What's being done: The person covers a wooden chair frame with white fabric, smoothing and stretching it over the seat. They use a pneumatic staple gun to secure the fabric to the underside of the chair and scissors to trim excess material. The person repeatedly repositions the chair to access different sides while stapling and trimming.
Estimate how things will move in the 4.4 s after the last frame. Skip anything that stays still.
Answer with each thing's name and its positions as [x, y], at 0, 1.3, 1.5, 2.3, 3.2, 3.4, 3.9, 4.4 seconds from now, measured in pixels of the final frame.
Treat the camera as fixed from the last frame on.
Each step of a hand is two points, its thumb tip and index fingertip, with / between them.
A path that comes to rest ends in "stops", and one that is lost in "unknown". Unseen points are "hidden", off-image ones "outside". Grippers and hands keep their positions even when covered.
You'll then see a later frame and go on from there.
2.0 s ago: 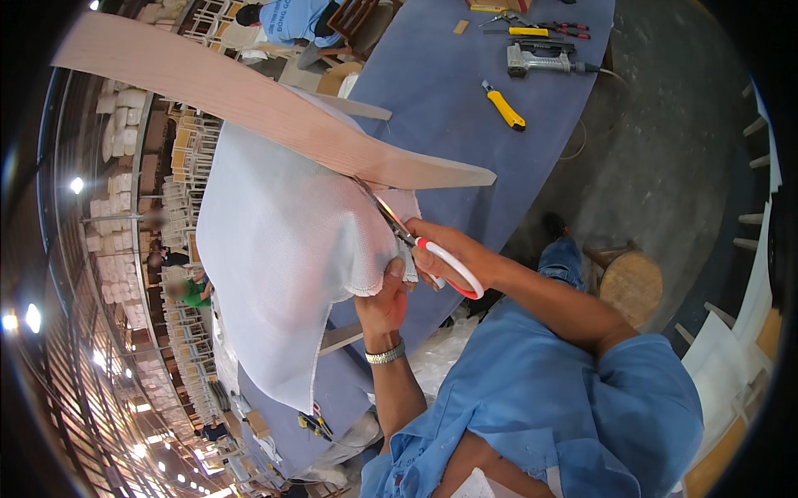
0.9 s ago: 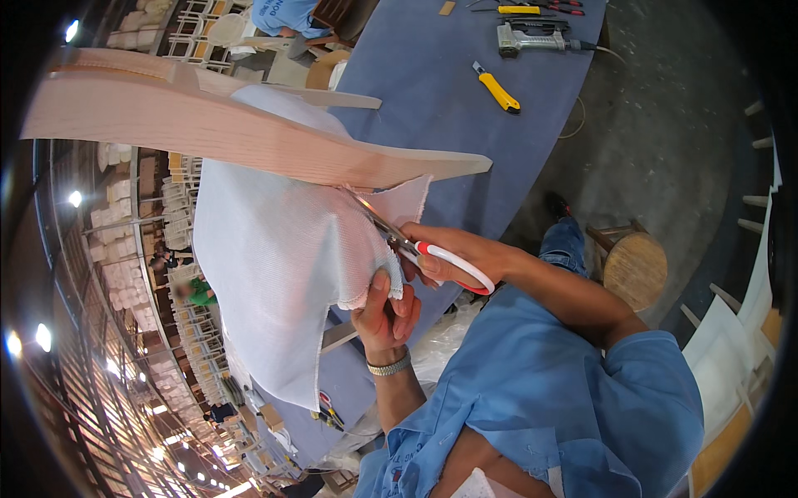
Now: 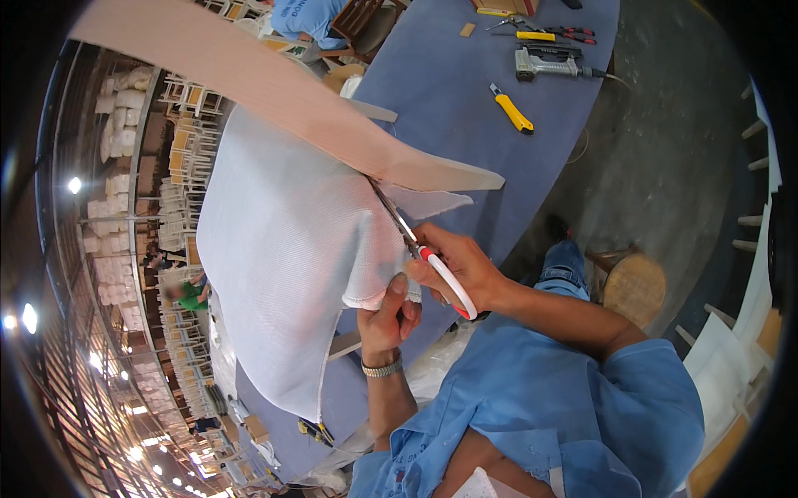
white upholstery fabric: [284, 249] [335, 228] [348, 239] [344, 226] [279, 236] [264, 231] [256, 231] [254, 238]
red and white scissors: [420, 251] [511, 89] [491, 87] [485, 84] stops
left hand: [395, 279]/[406, 279] [479, 216]/[458, 208] [518, 227]/[507, 227] [418, 380]/[412, 379] [359, 142]/[325, 112] [357, 147]/[322, 115] [368, 160]/[323, 119] [375, 161]/[321, 114]
right hand: [407, 264]/[409, 256] [506, 92]/[498, 78] [479, 76]/[470, 61] [484, 147]/[481, 147] [417, 205]/[409, 176] [440, 178]/[420, 160] [401, 171]/[397, 158] [393, 195]/[393, 158]

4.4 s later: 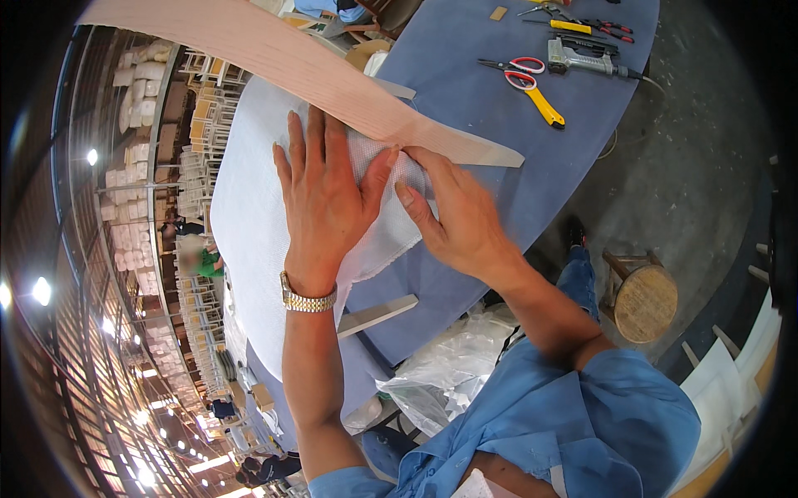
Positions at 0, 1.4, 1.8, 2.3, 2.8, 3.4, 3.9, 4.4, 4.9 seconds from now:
white upholstery fabric: [268, 218] [332, 206] [289, 260] [277, 272] [266, 272] [276, 267] [252, 277] [308, 229] [317, 276]
left hand: [390, 156]/[333, 103] [419, 147]/[349, 123] [371, 114]/[243, 86] [389, 143]/[263, 105] [405, 168]/[320, 127] [445, 182]/[379, 151] [404, 162]/[315, 108] [391, 159]/[316, 128] [403, 156]/[303, 140]
right hand: [407, 194]/[409, 154] [445, 174]/[440, 171] [431, 181]/[427, 172] [414, 212]/[412, 208] [413, 202]/[402, 187] [402, 189]/[387, 173] [402, 185]/[382, 170] [412, 205]/[404, 193] [423, 198]/[409, 201]

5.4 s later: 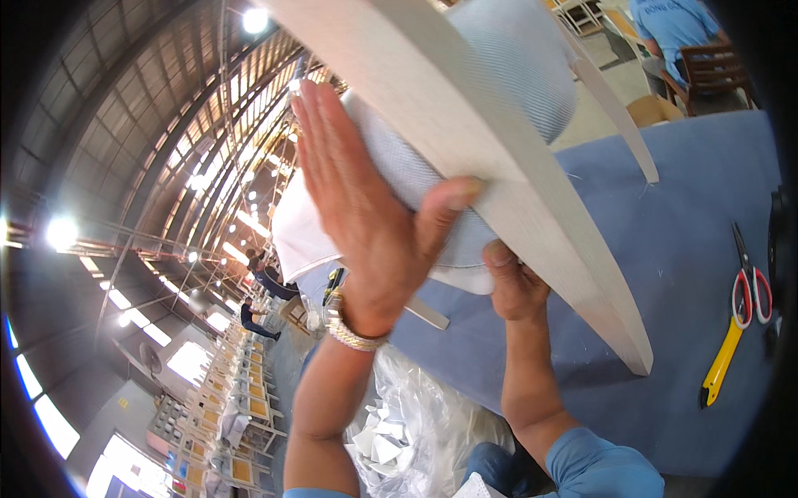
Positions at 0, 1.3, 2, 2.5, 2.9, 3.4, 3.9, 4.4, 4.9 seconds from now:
white upholstery fabric: [399, 174] [443, 146] [328, 202] [331, 191] [338, 195] [341, 197] [347, 196] [350, 194] [310, 213]
silver pneumatic staple gun: hidden hidden hidden hidden hidden hidden [564, 310] [550, 295] [469, 368]
left hand: [489, 201]/[327, 87] [485, 194]/[372, 71] [491, 173]/[344, 76] [494, 173]/[384, 63] [507, 181]/[387, 62] [510, 170]/[379, 68] [513, 177]/[377, 61] [516, 171]/[382, 54] [498, 183]/[391, 73]
right hand: [484, 252]/[491, 209] [519, 181]/[520, 147] [417, 179]/[502, 46] [467, 144]/[528, 52] unknown

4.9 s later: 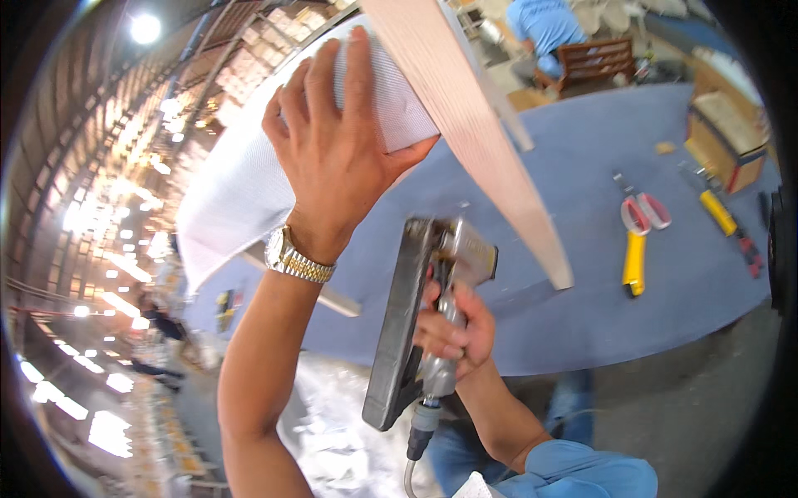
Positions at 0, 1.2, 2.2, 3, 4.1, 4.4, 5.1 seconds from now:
wooden chair with cane back: [443, 87] [443, 87] [443, 87] [443, 87] [443, 87] [482, 36] [258, 88]
white upholstery fabric: [256, 168] [361, 103] [354, 149] [337, 166] [280, 71] [286, 97] [346, 155]
silver pneumatic staple gun: [430, 305] [440, 237] [397, 220] [422, 274] [694, 208] stops
left hand: [426, 133]/[365, 33] [405, 135]/[370, 33] [435, 104]/[403, 50] [453, 92]/[395, 31] [355, 111]/[299, 77] [284, 163]/[251, 157] [157, 265]/[177, 243]
right hand: [466, 289]/[430, 272] [466, 208]/[428, 207] [434, 216]/[421, 181] [442, 267]/[434, 233] [524, 70]/[524, 87] [505, 123]/[493, 166] outside

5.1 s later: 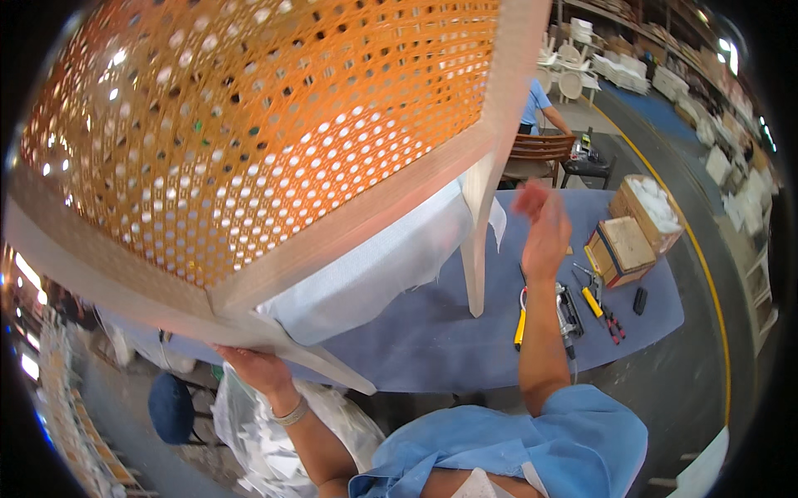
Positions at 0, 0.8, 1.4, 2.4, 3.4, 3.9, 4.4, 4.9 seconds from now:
wooden chair with cane back: [349, 230] [322, 274] [391, 275] [402, 280] stops
white upholstery fabric: [374, 268] [435, 197] [465, 196] [418, 205] [423, 228] [415, 233] [415, 229] [417, 224]
red and white scissors: [524, 294] [524, 294] [524, 294] [529, 295] [499, 359] [477, 365] [478, 361] [470, 354]
left hand: [216, 335]/[219, 307] [272, 168]/[251, 162] [361, 294]/[341, 288] [386, 343]/[394, 336] [450, 343]/[442, 341] [447, 349]/[442, 345] [451, 353]/[449, 351] [459, 350]/[458, 345]
right hand: [553, 201]/[529, 185] [378, 347]/[400, 300] [465, 248]/[475, 208] [533, 306]/[541, 295] [494, 374]/[497, 362] [475, 386]/[473, 361] [475, 381]/[479, 356] [467, 366]/[472, 342]

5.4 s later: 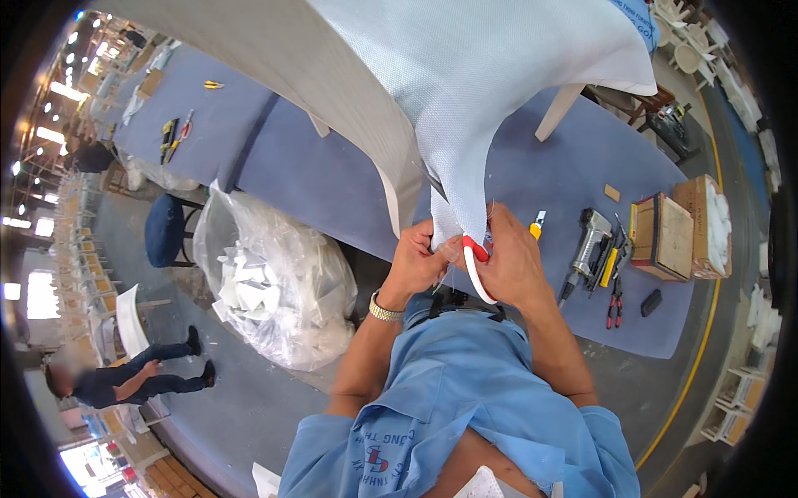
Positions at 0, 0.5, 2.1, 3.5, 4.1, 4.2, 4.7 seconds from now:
white upholstery fabric: [480, 62] [539, 68] [454, 44] [445, 46] [435, 34] [455, 24] [456, 20]
red and white scissors: [469, 244] [491, 242] [504, 257] [519, 245] [541, 222] [544, 219] [550, 193]
left hand: [459, 239]/[461, 238] [500, 251]/[503, 243] [443, 195]/[419, 225] [469, 146]/[469, 106] [488, 154]/[485, 91] [486, 153]/[483, 90] [481, 148]/[476, 91]
right hand: [449, 246]/[484, 223] [481, 245]/[524, 225] [477, 264]/[493, 263] [446, 266]/[455, 246] [452, 231]/[475, 234] [454, 230]/[480, 238] [441, 200]/[467, 218]

